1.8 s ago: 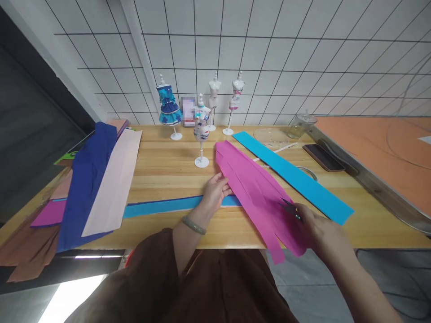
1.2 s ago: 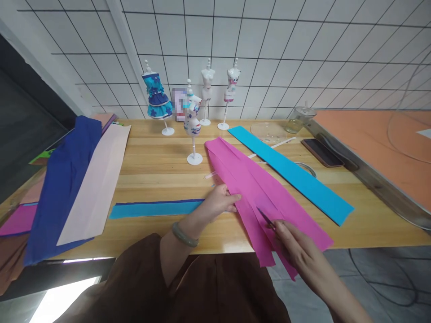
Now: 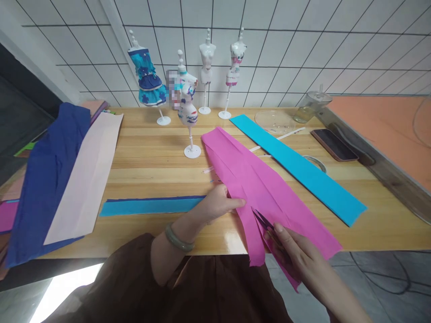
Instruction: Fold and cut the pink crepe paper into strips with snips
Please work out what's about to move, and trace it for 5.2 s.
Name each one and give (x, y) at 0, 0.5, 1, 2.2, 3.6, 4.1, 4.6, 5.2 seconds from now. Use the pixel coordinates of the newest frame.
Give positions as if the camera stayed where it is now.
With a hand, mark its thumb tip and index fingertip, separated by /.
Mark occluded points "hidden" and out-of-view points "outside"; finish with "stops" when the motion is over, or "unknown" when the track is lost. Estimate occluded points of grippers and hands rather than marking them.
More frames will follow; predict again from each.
black thread snips: (265, 223) (265, 228) (263, 221) (258, 213) (259, 215) (259, 217) (256, 207) (253, 204)
left hand: (250, 204)/(248, 201) (251, 207)/(252, 203) (254, 208)/(254, 198) (252, 208)/(252, 200) (252, 202)/(249, 190) (244, 191)/(245, 190) (247, 198)/(246, 191) (247, 199)/(245, 191)
right hand: (272, 225)/(279, 249) (270, 226)/(277, 249) (270, 217)/(269, 243) (263, 211)/(267, 236) (263, 215)/(263, 236) (262, 215)/(257, 236) (256, 205)/(260, 228) (255, 200)/(264, 224)

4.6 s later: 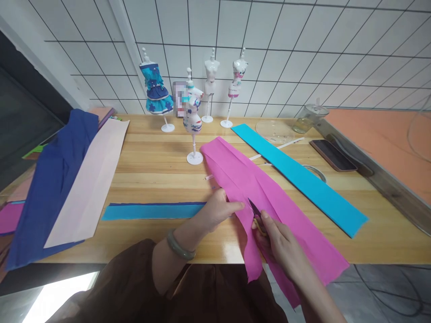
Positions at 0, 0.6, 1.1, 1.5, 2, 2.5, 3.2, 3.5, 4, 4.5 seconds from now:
black thread snips: (257, 214) (255, 211) (253, 210) (254, 209) (255, 213) (252, 209) (248, 204) (248, 204) (249, 205) (258, 216)
right hand: (258, 212)/(262, 236) (257, 208)/(265, 232) (255, 208)/(265, 231) (255, 209)/(263, 232) (257, 211)/(260, 235) (255, 207)/(256, 227) (251, 203)/(259, 224) (251, 203)/(261, 225) (250, 204)/(261, 226) (263, 221)/(263, 240)

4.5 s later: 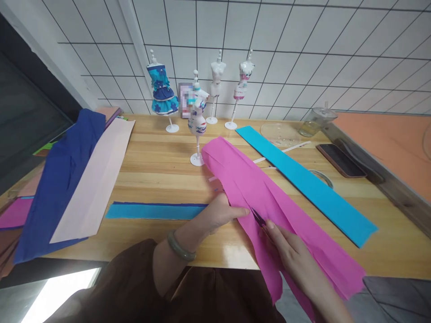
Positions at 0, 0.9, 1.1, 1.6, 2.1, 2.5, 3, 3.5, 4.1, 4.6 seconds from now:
pink crepe paper sheet: (276, 213) (284, 220) (283, 221) (285, 221) (293, 222) stops
black thread snips: (261, 222) (276, 239) (276, 241) (282, 242) (281, 241) (277, 233) (271, 224) (270, 224) stops
left hand: (254, 213)/(253, 196) (263, 224)/(261, 214) (261, 217)/(259, 210) (245, 191)/(246, 201) (255, 209)/(253, 200) (258, 215)/(253, 208) stops
right hand: (266, 227)/(266, 247) (259, 239)/(260, 238) (260, 244)/(263, 255) (271, 249)/(277, 261) (291, 246)/(277, 245) (283, 232)/(281, 254) (275, 222)/(282, 250) (274, 222)/(286, 248) (272, 221)/(286, 248) (271, 221)/(282, 248)

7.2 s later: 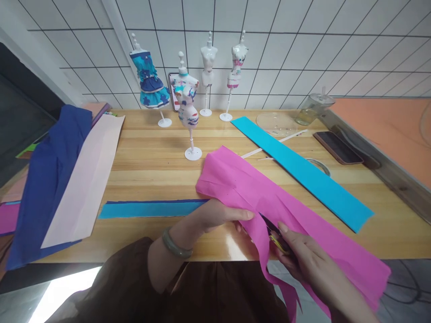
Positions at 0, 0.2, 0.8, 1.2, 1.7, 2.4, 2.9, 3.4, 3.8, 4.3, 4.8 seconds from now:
pink crepe paper sheet: (288, 214) (286, 214) (287, 211) (287, 210) (287, 210) (288, 208) (291, 210) (291, 207) (289, 204) stops
black thread snips: (273, 231) (272, 230) (261, 213) (258, 209) (255, 208) (256, 205) (259, 206) (259, 203) (254, 198) stops
left hand: (258, 215)/(252, 220) (259, 218)/(252, 224) (255, 217)/(249, 223) (257, 216)/(250, 222) (257, 215)/(248, 222) (254, 202)/(249, 210) (244, 191)/(241, 185) (249, 198)/(245, 184) stops
right hand: (278, 223)/(293, 263) (274, 221)/(292, 261) (262, 210)/(260, 234) (262, 209)/(260, 232) (257, 207)/(263, 235) (258, 206)/(257, 229) (261, 205)/(258, 227) (263, 204)/(266, 228) (258, 199)/(258, 221) (255, 198)/(260, 222) (254, 200)/(264, 224)

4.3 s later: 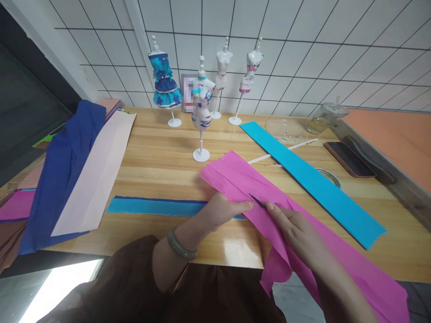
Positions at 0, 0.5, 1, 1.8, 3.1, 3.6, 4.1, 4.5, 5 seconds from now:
pink crepe paper sheet: (300, 214) (300, 213) (301, 213) (303, 214) (291, 206) (292, 205) (302, 211) (303, 234) (305, 225)
black thread snips: (261, 205) (260, 205) (260, 205) (266, 206) (254, 195) (252, 195) (263, 205) (340, 214) (317, 210)
left hand: (257, 204)/(256, 190) (257, 206)/(256, 190) (258, 207)/(258, 193) (249, 192)/(242, 179) (247, 193)/(244, 178) (247, 193)/(244, 180) (244, 193)/(242, 180) (242, 193)/(240, 179) (245, 191)/(243, 181)
right hand: (265, 204)/(268, 229) (264, 207)/(272, 232) (264, 206)/(272, 232) (268, 202)/(275, 228) (258, 198)/(266, 222) (256, 197)/(257, 217) (267, 207)/(259, 218) (316, 221)/(312, 215) (308, 213)/(304, 207)

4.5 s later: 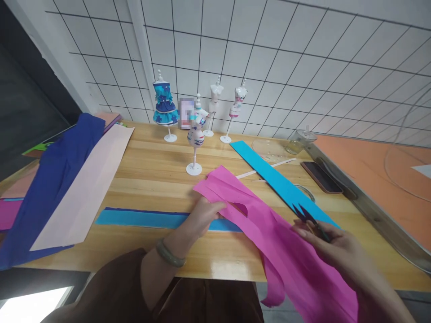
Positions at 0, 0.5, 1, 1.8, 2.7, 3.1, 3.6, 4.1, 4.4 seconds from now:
pink crepe paper sheet: (281, 242) (285, 235) (294, 229) (294, 232) (296, 229) (292, 222) (289, 220) stops
black thread snips: (312, 224) (296, 222) (303, 217) (252, 236) (255, 218) (245, 209) stops
narrow light and dark blue paper strip: (156, 219) (164, 222) (179, 221) stops
left hand: (230, 205)/(229, 192) (233, 203)/(231, 194) (231, 194)/(232, 198) (232, 193)/(232, 198) (240, 210)/(237, 213) (239, 209)/(234, 209) (239, 208)/(238, 196) stops
right hand: (294, 231)/(292, 227) (288, 225)/(286, 219) (299, 220)/(297, 214) (257, 237)/(245, 225) (258, 222)/(255, 239) (248, 209)/(239, 224) (245, 208)/(244, 227) (244, 208)/(236, 220) (244, 207)/(234, 215)

